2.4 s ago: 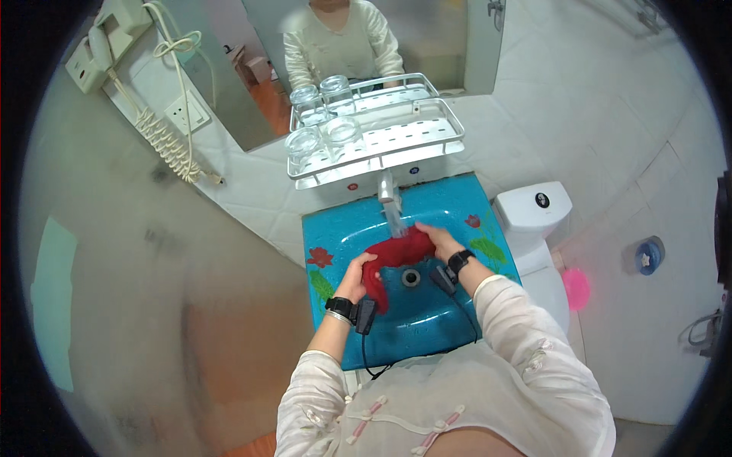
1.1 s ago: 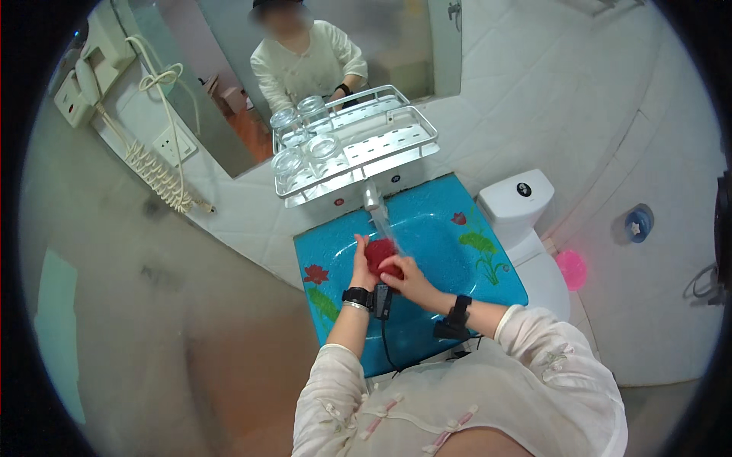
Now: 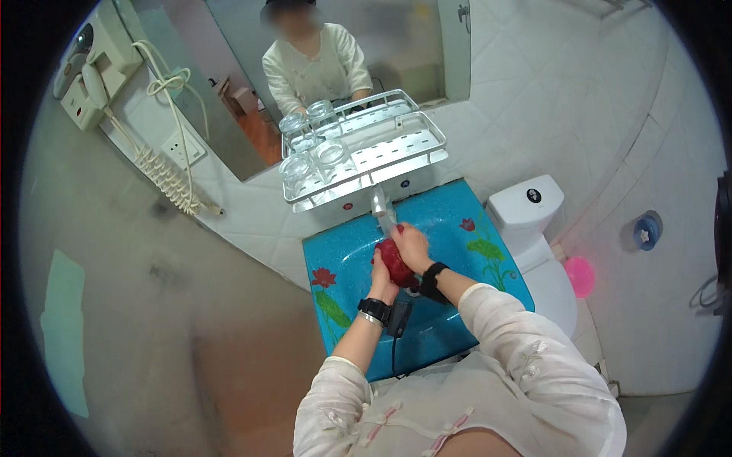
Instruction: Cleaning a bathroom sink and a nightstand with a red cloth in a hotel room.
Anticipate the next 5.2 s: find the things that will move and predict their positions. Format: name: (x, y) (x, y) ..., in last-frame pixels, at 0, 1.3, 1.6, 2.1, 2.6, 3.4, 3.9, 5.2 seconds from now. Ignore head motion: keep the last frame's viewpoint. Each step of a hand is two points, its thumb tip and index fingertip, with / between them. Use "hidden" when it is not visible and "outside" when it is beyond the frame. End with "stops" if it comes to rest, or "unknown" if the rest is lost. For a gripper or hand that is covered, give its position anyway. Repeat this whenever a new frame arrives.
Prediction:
red cloth: (393, 262) (396, 261) (401, 262) (396, 254) (398, 254) (401, 251) (397, 259) (405, 247)
left hand: (376, 247)/(392, 243) (377, 234)/(398, 236) (387, 245)/(391, 244) (379, 231)/(384, 230) (372, 255)/(379, 257) (378, 247)/(399, 249) (383, 235)/(391, 236) (390, 263)/(383, 259)
right hand: (394, 225)/(400, 229) (398, 262)/(399, 252) (398, 228)/(406, 230) (416, 238)/(418, 243) (411, 219)/(413, 217) (402, 209)/(411, 209) (391, 260)/(393, 251) (406, 220)/(411, 218)

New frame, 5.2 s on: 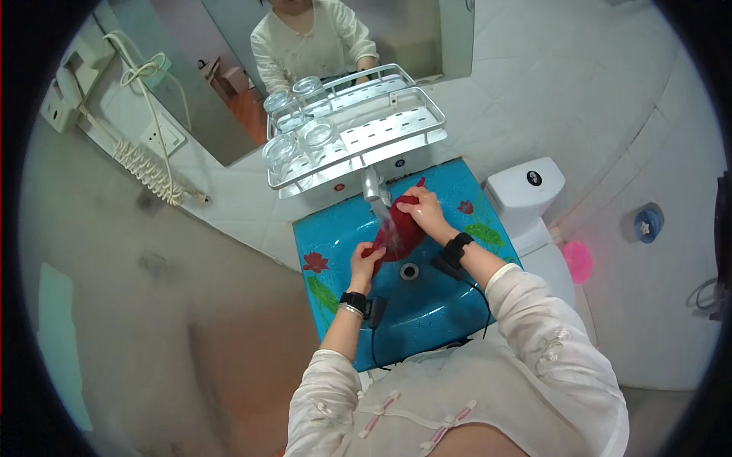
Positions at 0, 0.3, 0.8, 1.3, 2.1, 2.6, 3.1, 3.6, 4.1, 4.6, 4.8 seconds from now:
red cloth: (399, 231) (392, 229) (399, 244) (401, 256) (385, 251) (394, 243) (389, 254) (396, 252) (379, 264) (372, 267) (386, 257)
left hand: (383, 248)/(377, 243) (369, 237)/(363, 236) (372, 231)/(388, 238) (377, 229)/(376, 238) (377, 218)/(387, 218) (368, 251)/(380, 260) (375, 230)/(386, 232) (416, 267)/(393, 238) (383, 267)/(371, 241) (367, 266)/(355, 248) (356, 249)/(358, 233)
right hand: (400, 203)/(406, 200) (419, 208)/(423, 199) (399, 219)/(391, 226) (396, 213)/(401, 217) (399, 241)/(387, 255) (402, 201)/(406, 203) (392, 238)/(394, 233) (399, 224)/(395, 234) (403, 214)/(402, 207) (390, 217)/(386, 219) (408, 233)/(395, 249)

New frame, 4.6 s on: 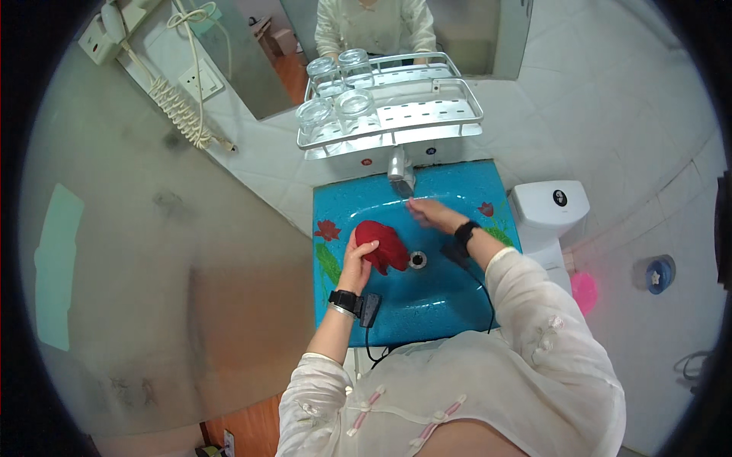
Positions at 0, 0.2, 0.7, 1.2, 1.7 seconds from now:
red cloth: (382, 246) (398, 239) (399, 249) (412, 256) (403, 260)
left hand: (377, 244)/(370, 224) (370, 224)/(375, 209) (388, 230)/(377, 228) (385, 240)/(389, 239) (381, 246)/(378, 215)
right hand: (410, 201)/(406, 203) (425, 220)/(409, 234) (410, 272)/(413, 249) (415, 272)/(418, 250) (413, 245)/(384, 267)

